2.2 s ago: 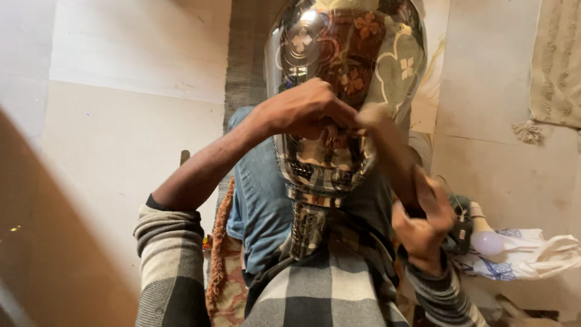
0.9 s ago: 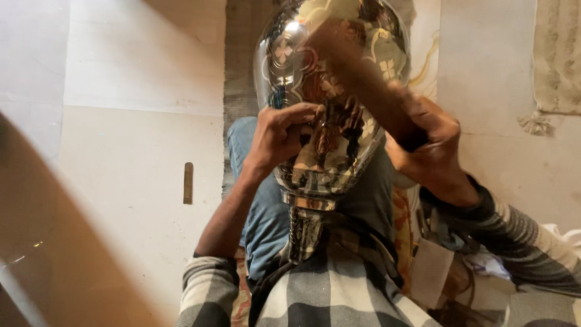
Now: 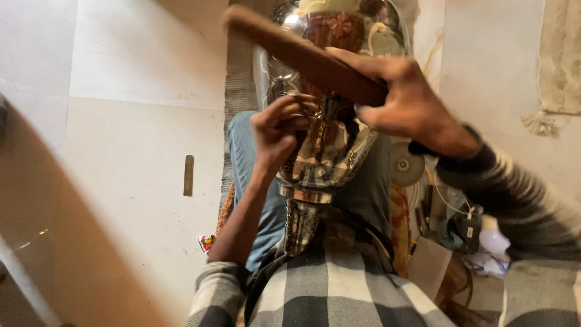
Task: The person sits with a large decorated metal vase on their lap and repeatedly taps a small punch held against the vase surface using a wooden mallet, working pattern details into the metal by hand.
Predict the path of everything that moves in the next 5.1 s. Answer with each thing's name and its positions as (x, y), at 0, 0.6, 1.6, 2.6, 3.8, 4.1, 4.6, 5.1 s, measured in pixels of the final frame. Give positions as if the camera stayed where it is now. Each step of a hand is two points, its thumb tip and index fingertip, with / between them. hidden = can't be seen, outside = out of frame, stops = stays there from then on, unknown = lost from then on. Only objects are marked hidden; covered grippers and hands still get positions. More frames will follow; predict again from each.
wooden mallet stick: (322, 68) (348, 100) (400, 157) (363, 114) (378, 79) (375, 84) (355, 118) (405, 171)
small metal punch: (314, 108) hidden (346, 136) (315, 114) (316, 113) (317, 113) (328, 124) (339, 135)
left hand: (297, 118)/(303, 93) (305, 114)/(321, 102) (318, 130)/(344, 131) (302, 124)/(312, 106) (306, 117)/(317, 105) (302, 121)/(316, 108) (301, 132)/(327, 109) (311, 131)/(343, 128)
right hand: (365, 105)/(335, 52) (384, 124)/(376, 78) (400, 189)/(411, 166) (396, 148)/(381, 100) (373, 133)/(379, 83) (389, 132)/(378, 80) (384, 150)/(379, 96) (391, 193)/(401, 167)

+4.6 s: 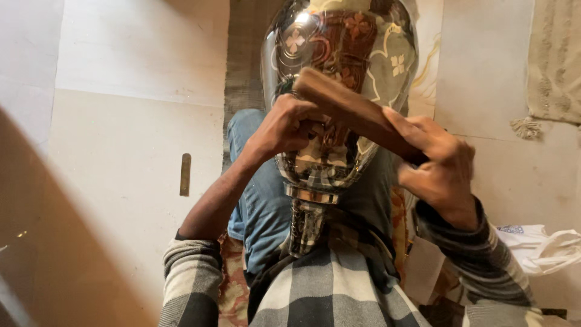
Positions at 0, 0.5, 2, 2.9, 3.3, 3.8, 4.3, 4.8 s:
wooden mallet stick: (368, 118) (414, 173) (344, 73) (362, 113) (363, 116) (392, 132) (390, 171) (389, 204)
small metal punch: (335, 123) (346, 135) (294, 119) (316, 113) (319, 123) (335, 128) (341, 143) (343, 158)
left hand: (306, 131)/(336, 108) (316, 131)/(351, 128) (289, 132)/(295, 112) (304, 124)/(318, 109) (305, 128)/(324, 116) (309, 135)/(335, 123) (313, 140)/(344, 136) (315, 148)/(353, 153)
right hand: (396, 151)/(396, 96) (399, 196)/(410, 169) (389, 116)/(352, 68) (372, 154)/(378, 109) (396, 147)/(392, 111) (390, 165)/(392, 121) (390, 196)/(403, 160) (381, 227)/(391, 216)

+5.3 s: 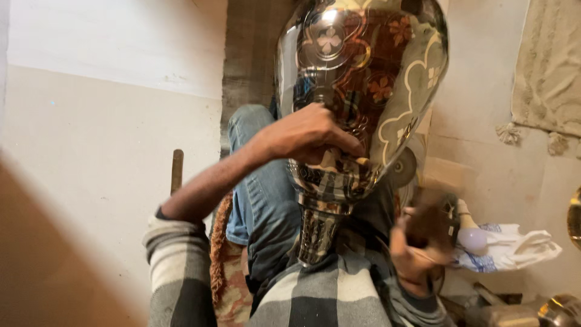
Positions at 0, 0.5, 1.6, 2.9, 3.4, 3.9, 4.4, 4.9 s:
wooden mallet stick: (430, 216) (388, 138) (382, 136) (432, 212) (401, 216) (420, 192) (379, 99) (354, 86)
small metal punch: (359, 161) (329, 137) (337, 129) (357, 163) (354, 177) (351, 160) (318, 134) (302, 137)
left hand: (336, 146)/(366, 154) (315, 140)/(336, 126) (315, 141)/(337, 123) (332, 157)/(361, 159) (324, 160)/(363, 173) (326, 154)/(354, 150) (305, 149)/(318, 122) (300, 146)/(300, 127)
right hand: (398, 220)/(414, 200) (423, 169)/(413, 127) (384, 178)/(392, 138) (411, 220)/(432, 196) (407, 235)/(413, 230) (418, 216)/(437, 190) (417, 141)/(384, 89) (353, 118)/(304, 72)

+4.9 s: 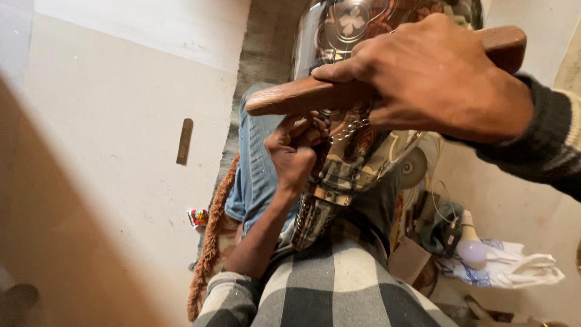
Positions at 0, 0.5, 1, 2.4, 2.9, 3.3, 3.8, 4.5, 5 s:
wooden mallet stick: (377, 77) (352, 74) (417, 105) (402, 178) (440, 184) (463, 151) (407, 89) (407, 102) (421, 88)
small metal punch: (316, 124) (308, 120) (340, 126) (347, 141) (350, 139) (343, 131) (312, 124) (339, 108) (339, 107)
left hand: (312, 133)/(315, 113) (309, 129)/(308, 109) (329, 128)/(343, 121) (329, 134)/(358, 129) (327, 134)/(357, 132) (328, 130)/(348, 125) (310, 132)/(312, 110) (328, 121)/(339, 98) (324, 119)/(341, 97)
right hand: (370, 110)/(326, 56) (383, 120)/(341, 54) (408, 155)/(425, 102) (420, 212)/(436, 181) (419, 205)/(446, 184) (427, 183)/(436, 151) (394, 126)/(357, 56) (424, 145)/(418, 83) (427, 123)/(412, 84)

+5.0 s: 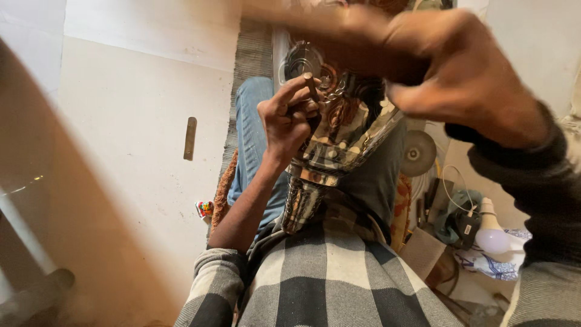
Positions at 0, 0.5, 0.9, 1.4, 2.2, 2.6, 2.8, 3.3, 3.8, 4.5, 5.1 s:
wooden mallet stick: (372, 47) (373, 77) (394, 74) (386, 134) (441, 70) (394, 86) (390, 76) (338, 46) (386, 45) (390, 134) (393, 139)
small metal punch: (312, 87) (317, 98) (326, 94) (328, 109) (343, 96) (329, 98) (320, 102) (297, 99) (316, 95) (326, 109) (326, 97)
left hand: (301, 102)/(311, 76) (308, 100)/(315, 80) (314, 101)/(326, 93) (320, 114)/(350, 110) (319, 99)/(345, 91) (319, 104)/(335, 83) (310, 105)/(318, 81) (297, 111)/(297, 89) (307, 107)/(316, 86) (318, 115)/(338, 105) (313, 103)/(328, 89)
right hand: (388, 85)/(360, 43) (397, 99)/(352, 44) (414, 112)/(390, 67) (402, 158)/(417, 129) (420, 126)/(439, 80) (415, 106)/(392, 42) (409, 91)/(373, 44) (342, 86)/(310, 32) (403, 102)/(369, 58) (411, 161)/(421, 113) (391, 173)/(408, 134)

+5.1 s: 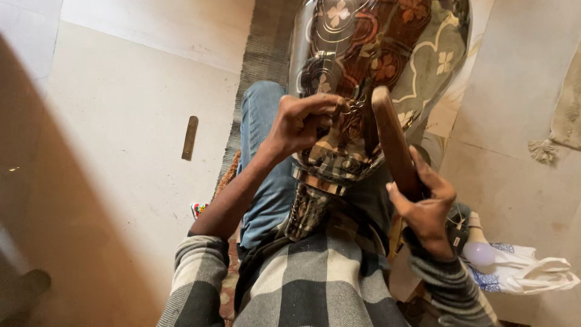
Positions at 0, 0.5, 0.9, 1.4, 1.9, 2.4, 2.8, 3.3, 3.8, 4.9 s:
wooden mallet stick: (398, 153) (412, 111) (397, 75) (381, 73) (365, 60) (394, 136) (392, 144) (419, 92) (382, 90) (363, 91)
small metal punch: (338, 108) (339, 109) (327, 107) (315, 109) (319, 107) (324, 109) (327, 111) (332, 113) (322, 113) (318, 116)
left hand: (324, 112)/(341, 100) (325, 116)/(337, 107) (313, 114)/(327, 95) (310, 120)/(315, 97) (307, 117)/(321, 100) (319, 126)/(333, 120) (313, 113)/(330, 101) (319, 117)/(332, 106) (309, 116)/(322, 99) (310, 111)/(321, 101)
right hand: (394, 185)/(413, 149) (426, 158)/(434, 106) (421, 115)/(395, 65) (376, 100)/(346, 46) (392, 104)/(362, 44) (412, 155)/(407, 107) (405, 181)/(405, 135) (420, 136)/(421, 87) (409, 122)/(397, 71) (392, 116)/(357, 76)

